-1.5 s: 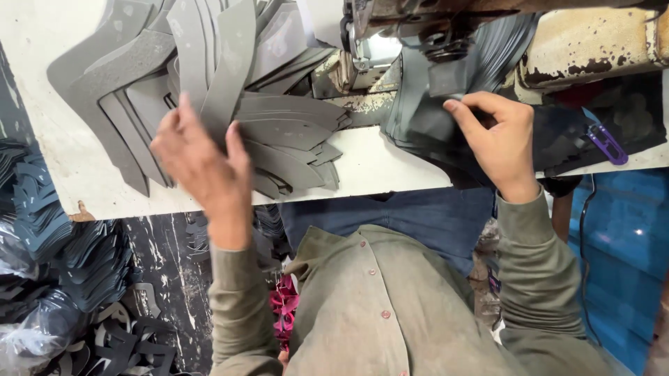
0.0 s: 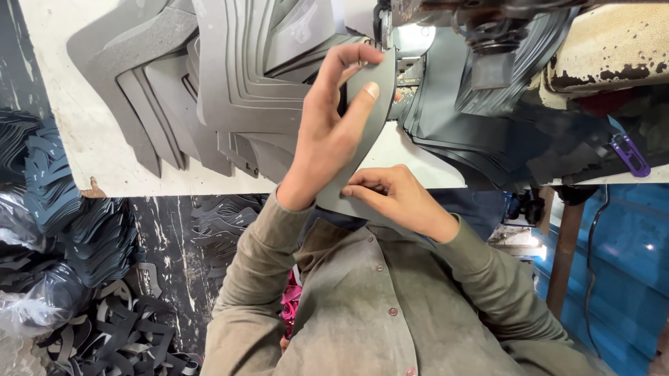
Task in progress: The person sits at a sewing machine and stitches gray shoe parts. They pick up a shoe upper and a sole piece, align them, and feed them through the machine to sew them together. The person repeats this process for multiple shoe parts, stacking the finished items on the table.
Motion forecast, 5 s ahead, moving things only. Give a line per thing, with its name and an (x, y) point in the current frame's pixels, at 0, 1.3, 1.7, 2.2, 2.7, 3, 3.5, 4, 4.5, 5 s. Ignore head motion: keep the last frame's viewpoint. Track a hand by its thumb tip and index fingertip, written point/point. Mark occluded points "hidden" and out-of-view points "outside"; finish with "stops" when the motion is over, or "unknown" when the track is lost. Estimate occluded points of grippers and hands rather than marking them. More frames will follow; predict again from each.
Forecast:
gray V-shaped shoe piece: (345, 183) (379, 94) (387, 83) (380, 73) (383, 62) (361, 18) outside hidden hidden hidden
black shoe lining piece: (342, 99) (348, 114) (360, 49) (347, 84) (353, 54) (344, 27) (330, 1) hidden hidden hidden
gray V-shaped shoe piece: hidden hidden hidden hidden hidden hidden (248, 90) (245, 100) (325, 141) (361, 185)
black shoe lining piece: hidden hidden hidden hidden hidden hidden (449, 116) (437, 110) (359, 136) (341, 179)
left hand: (370, 90)/(374, 61) (376, 109)/(362, 74) (363, 49)/(363, 21) (369, 88)/(366, 40) (381, 61)/(380, 34) (370, 23)/(369, 6) (306, 38)/outside (242, 100)/(197, 61) (314, 154)/(315, 140) (344, 107)/(370, 87)
right hand: (350, 193)/(347, 194) (410, 85)/(420, 76) (406, 91)/(413, 90) (399, 106)/(392, 105) (405, 81)/(396, 82) (420, 94)/(408, 92) (455, 118)/(477, 110) (447, 117)/(451, 120) (376, 145)/(373, 138) (377, 203)/(376, 198)

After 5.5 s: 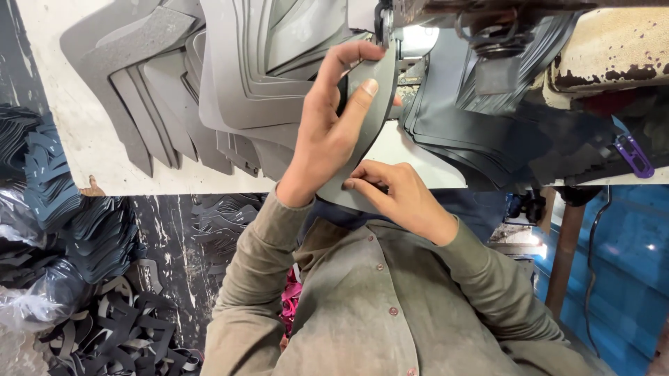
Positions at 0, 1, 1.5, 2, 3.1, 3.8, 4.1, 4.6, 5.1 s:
gray V-shaped shoe piece: (347, 178) (374, 115) (386, 88) (376, 89) (352, 42) (357, 17) hidden hidden hidden
black shoe lining piece: (342, 96) (352, 130) (353, 107) (349, 59) (337, 47) hidden hidden hidden hidden
gray V-shaped shoe piece: hidden hidden hidden hidden (253, 109) (236, 93) (242, 90) (329, 138) (361, 196)
black shoe lining piece: hidden hidden hidden hidden hidden (427, 121) (421, 117) (367, 126) (344, 197)
left hand: (371, 86)/(377, 53) (376, 118)/(370, 77) (378, 98)/(363, 61) (363, 54)/(359, 21) (369, 44)/(366, 23) (245, 106)/(229, 108) (249, 95)/(233, 79) (315, 151)/(322, 143) (356, 116)/(372, 87)
right hand: (352, 185)/(352, 184) (396, 118)/(395, 116) (420, 84)/(435, 79) (389, 111)/(387, 110) (425, 92)/(416, 90) (443, 124)/(445, 119) (433, 130)/(432, 126) (371, 152)/(368, 144) (377, 215)/(374, 209)

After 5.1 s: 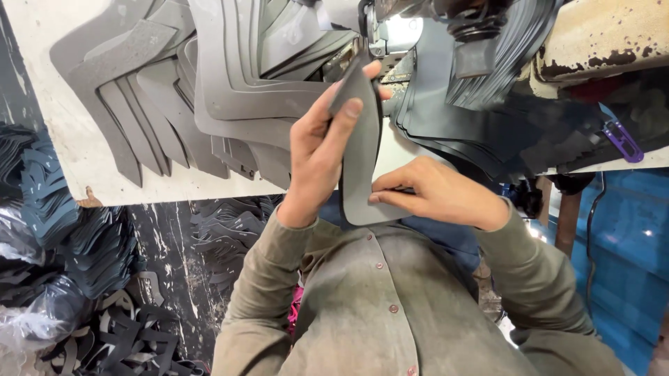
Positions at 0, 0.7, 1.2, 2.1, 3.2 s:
gray V-shaped shoe piece: (359, 186) (337, 178) (336, 166) (371, 106) (374, 77)
black shoe lining piece: (342, 188) (328, 94) (322, 67) (344, 123) (342, 86)
left hand: (352, 102)/(368, 72) (363, 85)/(362, 57) (358, 58)/(347, 35) (373, 118)/(355, 81) (365, 82)/(360, 47)
right hand: (376, 205)/(373, 199) (343, 190)/(341, 188) (351, 170)/(349, 169) (399, 94)/(403, 88) (390, 110)/(382, 108)

